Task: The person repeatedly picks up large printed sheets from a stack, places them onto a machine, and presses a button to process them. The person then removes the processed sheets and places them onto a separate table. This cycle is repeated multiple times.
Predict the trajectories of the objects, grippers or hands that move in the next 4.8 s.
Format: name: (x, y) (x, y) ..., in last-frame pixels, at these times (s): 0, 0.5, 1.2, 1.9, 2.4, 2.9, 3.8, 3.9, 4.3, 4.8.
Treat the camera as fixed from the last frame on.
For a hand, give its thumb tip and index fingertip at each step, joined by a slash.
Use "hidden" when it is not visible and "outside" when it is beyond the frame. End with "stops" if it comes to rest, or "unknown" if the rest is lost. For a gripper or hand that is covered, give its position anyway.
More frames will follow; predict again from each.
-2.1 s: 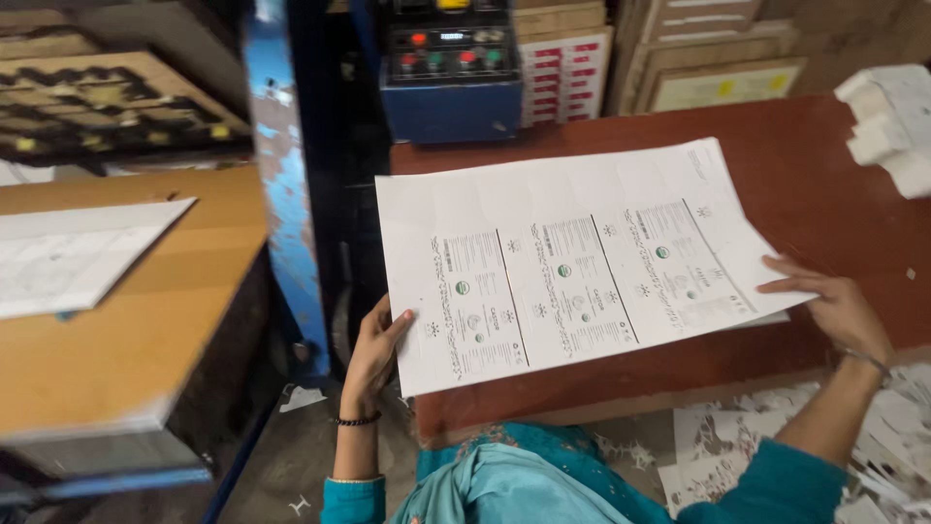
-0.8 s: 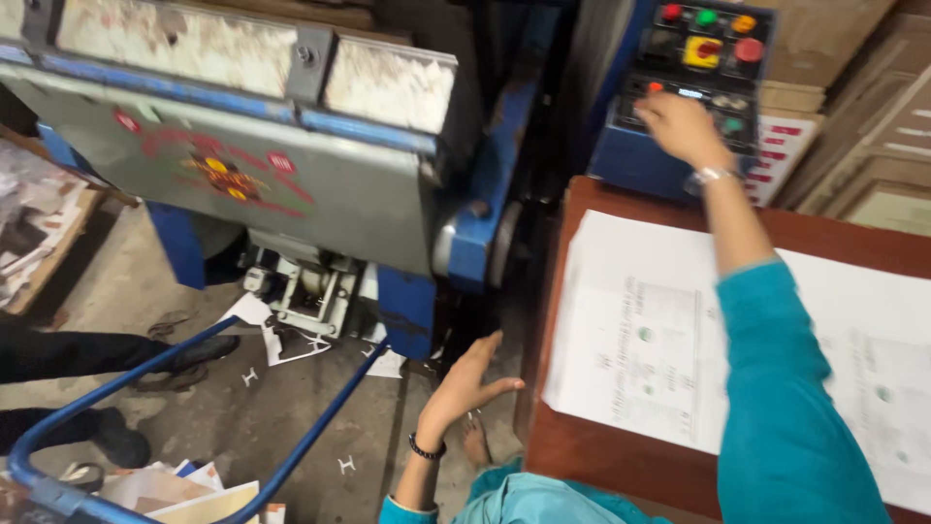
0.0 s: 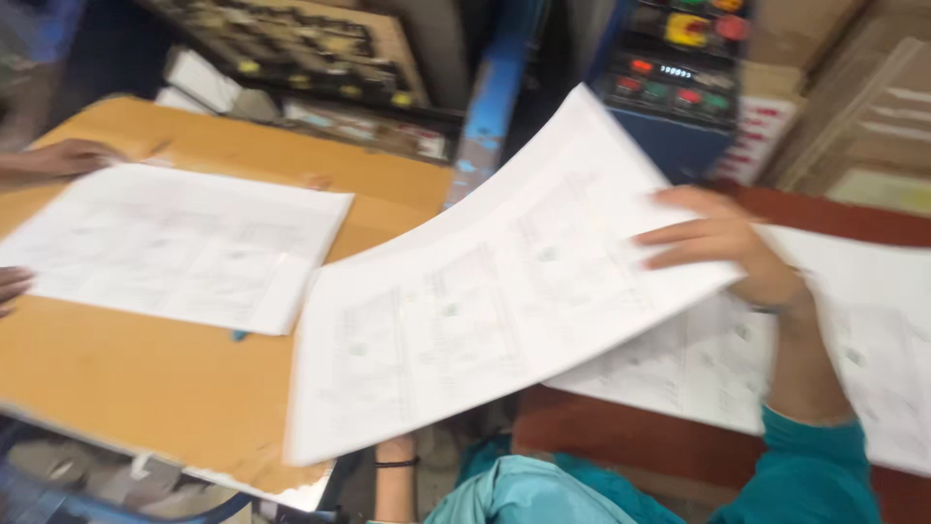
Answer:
white printed sheet: (487, 298) (760, 315) (742, 315) (712, 301) (712, 301) hidden hidden hidden hidden hidden
white printed sheet: (175, 245) (175, 245) (215, 164) (247, 99) (434, 304) (733, 319) (740, 313) (736, 304) stops
white printed sheet: hidden hidden hidden hidden (155, 291) (155, 291) hidden hidden hidden (308, 291)
left hand: (378, 355)/(417, 331) (574, 341)/(534, 294) (559, 385)/(536, 323) (481, 345)/(472, 323) (370, 357)/(397, 334) (583, 322)/(555, 287) (568, 395)/(543, 321) (579, 403)/(555, 321) (477, 341)/(475, 318) (384, 329)/(413, 304)
right hand: (713, 311)/(662, 266) outside (895, 250)/(915, 218) (375, 147)/(357, 122) (613, 269)/(572, 254) outside (866, 231)/(885, 198) (816, 220)/(823, 179) (422, 132)/(412, 84) (474, 256)/(438, 270)

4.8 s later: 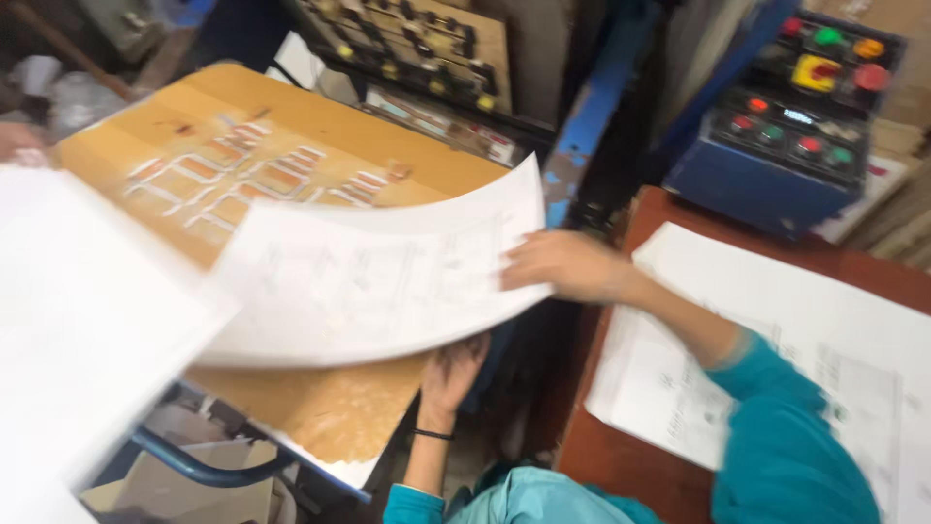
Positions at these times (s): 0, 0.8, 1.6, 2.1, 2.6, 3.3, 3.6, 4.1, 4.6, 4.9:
white printed sheet: (371, 277) (796, 377) (798, 380) (798, 380) (798, 380) hidden hidden hidden hidden hidden
white printed sheet: (73, 320) hidden hidden (315, 102) (520, 314) (841, 390) (775, 370) (788, 357) stops
white printed sheet: hidden hidden hidden hidden (260, 201) hidden hidden hidden (326, 105) (399, 203)
left hand: (437, 330)/(470, 311) (668, 316)/(643, 256) (645, 443)/(642, 343) (528, 315)/(533, 304) (457, 313)/(500, 304) (619, 394)/(589, 313) (618, 422)/(609, 344) (642, 397)/(633, 310) (511, 259)/(528, 264) (453, 253)/(495, 242)
right hand: (546, 279)/(507, 284) outside outside (420, 167)/(399, 133) (729, 326)/(682, 308) outside outside (862, 249)/(864, 225) (403, 165)/(380, 150) (530, 198)/(493, 186)

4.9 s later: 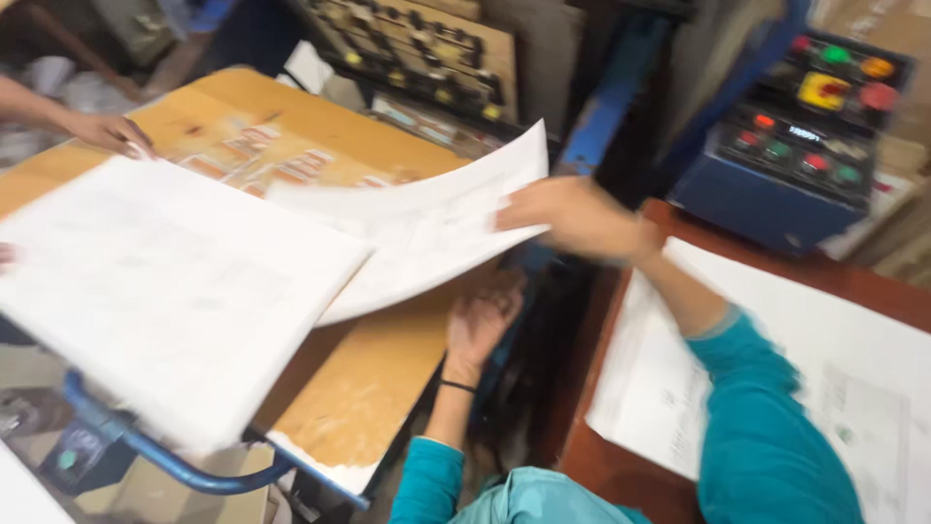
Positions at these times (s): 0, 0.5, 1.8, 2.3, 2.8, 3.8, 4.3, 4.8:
white printed sheet: (407, 233) (831, 432) (789, 401) (789, 401) (789, 401) hidden hidden hidden
white printed sheet: (167, 291) (167, 291) hidden (313, 142) (803, 379) (763, 390) (786, 398) (786, 398)
white printed sheet: hidden hidden hidden hidden (325, 202) hidden hidden (304, 165)
left hand: (459, 282)/(502, 273) (591, 285)/(637, 302) (573, 279)/(577, 274) (512, 273)/(531, 272) (529, 273)/(570, 271) (586, 419)/(611, 351) (569, 295)/(570, 285) (483, 281)/(517, 279)
right hand: (541, 235)/(504, 222) outside (745, 164)/(740, 157) (395, 205)/(380, 200) outside outside (674, 146)/(665, 137) (437, 182)/(411, 176)

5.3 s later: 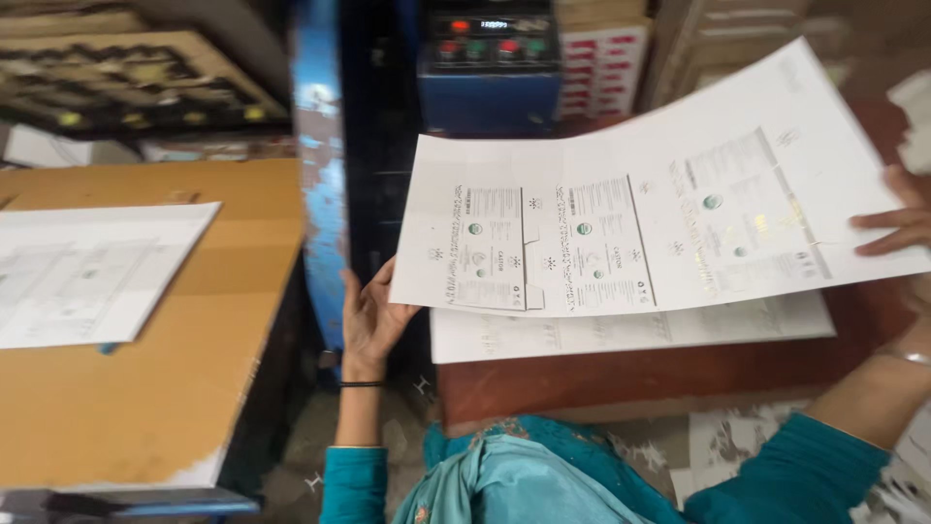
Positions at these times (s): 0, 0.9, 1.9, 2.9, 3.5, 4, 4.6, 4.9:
white printed sheet: (640, 226) (632, 254) (558, 223) hidden hidden hidden hidden hidden
white printed sheet: (73, 274) hidden (32, 254) (621, 245) (628, 244) (561, 230) stops
white printed sheet: hidden hidden hidden hidden hidden hidden (306, 249) (648, 244)
left hand: (358, 280)/(404, 257) (464, 356)/(441, 289) (359, 300)/(383, 290) (461, 312)/(416, 234) (493, 370)/(444, 279) (405, 268)/(408, 258) (309, 321)/(345, 293) (401, 273)/(436, 257)

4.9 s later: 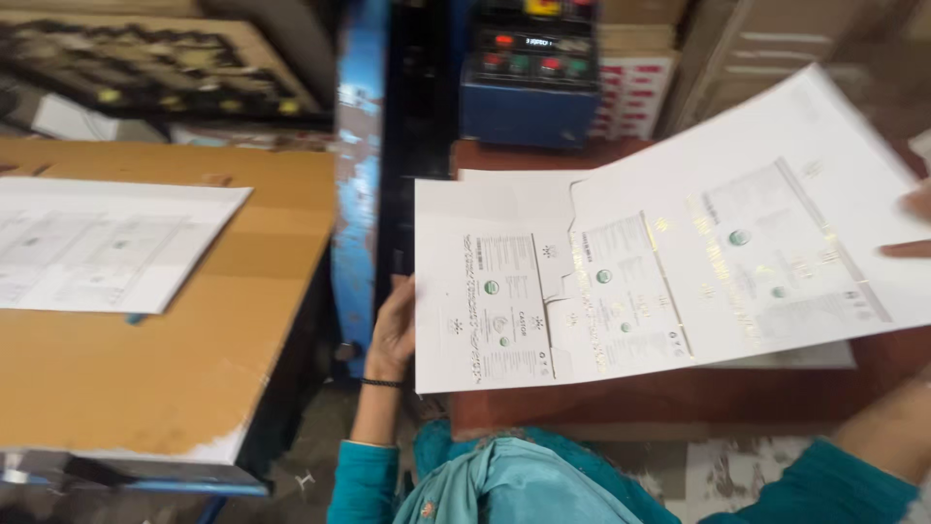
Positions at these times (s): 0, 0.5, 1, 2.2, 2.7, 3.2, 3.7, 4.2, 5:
white printed sheet: (655, 269) (633, 264) (637, 266) (553, 285) hidden hidden hidden hidden hidden
white printed sheet: (87, 245) hidden hidden (418, 253) (608, 277) (604, 275) (639, 263) (639, 263) hidden
white printed sheet: hidden hidden hidden (8, 341) (8, 341) (37, 271) (61, 214) (81, 168) (621, 265)
left hand: (403, 284)/(439, 270) (482, 364)/(447, 274) (491, 381)/(460, 288) (351, 333)/(350, 307) (473, 292)/(445, 253) (458, 363)/(457, 293) (470, 329)/(430, 265) (365, 305)/(378, 297) (447, 280)/(433, 256)
right hand: (831, 239)/(816, 218) (795, 220)/(816, 188) (756, 180)/(761, 161) (504, 169)/(465, 162) (854, 290)/(841, 283) (765, 176)/(759, 169) (635, 135)/(626, 118) (224, 183)/(196, 171) (825, 299)/(815, 293)

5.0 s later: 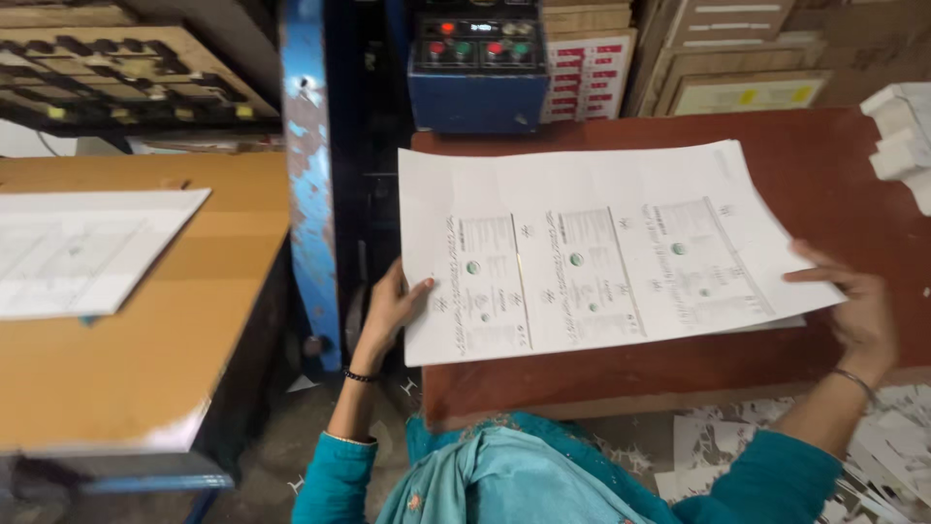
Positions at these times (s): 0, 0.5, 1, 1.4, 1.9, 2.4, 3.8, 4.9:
white printed sheet: (604, 255) (590, 231) (590, 231) (590, 231) (590, 231) (590, 231) hidden hidden
white printed sheet: (73, 252) hidden hidden hidden (2, 230) (573, 243) (588, 232) (588, 232)
white printed sheet: hidden hidden hidden hidden hidden (67, 251) hidden (592, 213)
left hand: (427, 280)/(413, 256) (416, 522)/(418, 476) (344, 505)/(331, 454) (322, 443)/(319, 392) (328, 316)/(357, 302) (344, 283)/(378, 264) (424, 316)/(388, 260) (371, 278)/(393, 256)
right hand: (804, 279)/(795, 274) (651, 312)/(610, 294) (506, 256)/(466, 248) (339, 54)/(330, 48) (200, 237)/(178, 241) (777, 220)/(765, 215) (545, 71)/(532, 74) unknown

